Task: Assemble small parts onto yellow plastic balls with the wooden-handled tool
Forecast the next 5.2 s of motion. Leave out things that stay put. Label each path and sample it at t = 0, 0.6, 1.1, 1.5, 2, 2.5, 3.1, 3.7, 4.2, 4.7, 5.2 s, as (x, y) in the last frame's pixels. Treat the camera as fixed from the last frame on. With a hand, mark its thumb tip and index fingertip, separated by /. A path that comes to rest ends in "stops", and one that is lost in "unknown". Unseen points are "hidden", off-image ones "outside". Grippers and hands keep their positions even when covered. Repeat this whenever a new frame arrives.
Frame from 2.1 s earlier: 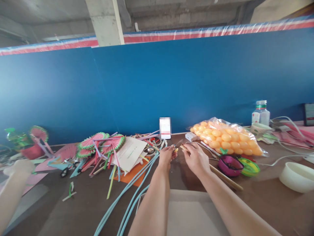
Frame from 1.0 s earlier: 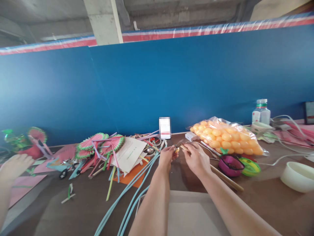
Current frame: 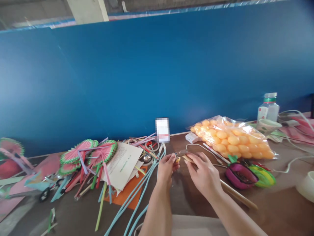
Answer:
wooden-handled hammer: (219, 182) (220, 181) (219, 181) (220, 182) (219, 181) (219, 182) (219, 183) (224, 190) (225, 185) (224, 189) (224, 189)
yellow plastic ball with metal fitting: (177, 159) (178, 159) (177, 159) (177, 160) (175, 158) (175, 157) (175, 158) (170, 157) (174, 158) (182, 160) (182, 160)
left hand: (176, 153)/(176, 156) (177, 153)/(177, 156) (176, 153)/(176, 156) (176, 153)/(176, 157) (175, 154)/(175, 157) (173, 153)/(173, 156) (173, 154)/(173, 155) (168, 153)/(168, 155) (172, 152)/(171, 156) (181, 157)/(180, 158) (183, 158)/(183, 159)
right hand: (190, 159)/(186, 154) (191, 159)/(187, 154) (190, 160)/(187, 154) (190, 160)/(186, 155) (189, 160)/(185, 154) (190, 159)/(185, 153) (188, 161)/(183, 155) (189, 167)/(184, 161) (191, 170)/(186, 171) (187, 159)/(184, 153) (187, 161)/(183, 155)

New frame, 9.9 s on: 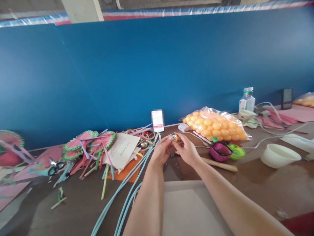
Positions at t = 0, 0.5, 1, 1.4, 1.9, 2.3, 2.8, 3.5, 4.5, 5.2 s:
yellow plastic ball with metal fitting: (175, 138) (175, 138) (172, 140) (172, 141) (171, 141) (171, 141) (171, 141) (171, 141) (171, 141) (160, 140)
left hand: (172, 137)/(174, 136) (173, 138)/(175, 137) (169, 138)/(170, 138) (169, 138)/(169, 139) (169, 139)/(169, 140) (169, 139)/(169, 140) (169, 138)/(169, 140) (169, 138)/(169, 140) (168, 138)/(169, 140) (157, 137)/(159, 138)
right hand: (174, 142)/(174, 134) (174, 142)/(173, 135) (176, 144)/(176, 135) (199, 134)/(197, 137) unknown

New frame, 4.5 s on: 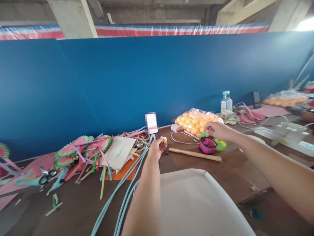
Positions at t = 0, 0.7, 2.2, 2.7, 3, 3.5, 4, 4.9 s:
yellow plastic ball with metal fitting: (164, 140) (155, 139) stops
left hand: (162, 137)/(163, 138) (152, 137)/(153, 138) (152, 136)/(153, 136) (152, 136)/(153, 136) (153, 135)/(154, 137) stops

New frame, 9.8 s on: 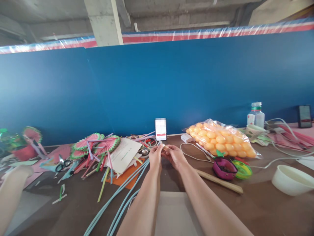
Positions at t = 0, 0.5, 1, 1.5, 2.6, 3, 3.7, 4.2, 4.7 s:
wooden-handled hammer: (205, 175) (205, 175) (205, 175) (205, 175) (206, 176) (195, 166) (188, 163) (190, 164) (190, 163)
left hand: (162, 143)/(162, 146) (162, 143)/(162, 146) (161, 142)/(162, 146) (162, 143)/(163, 146) (155, 145)/(156, 146) stops
right hand: (163, 146)/(166, 147) (163, 147)/(164, 145) (163, 145)/(163, 145) (163, 146)/(164, 147) (183, 168)/(180, 164) (175, 150)/(174, 150) (168, 147)/(166, 144) (169, 148)/(166, 146) (169, 148)/(166, 147)

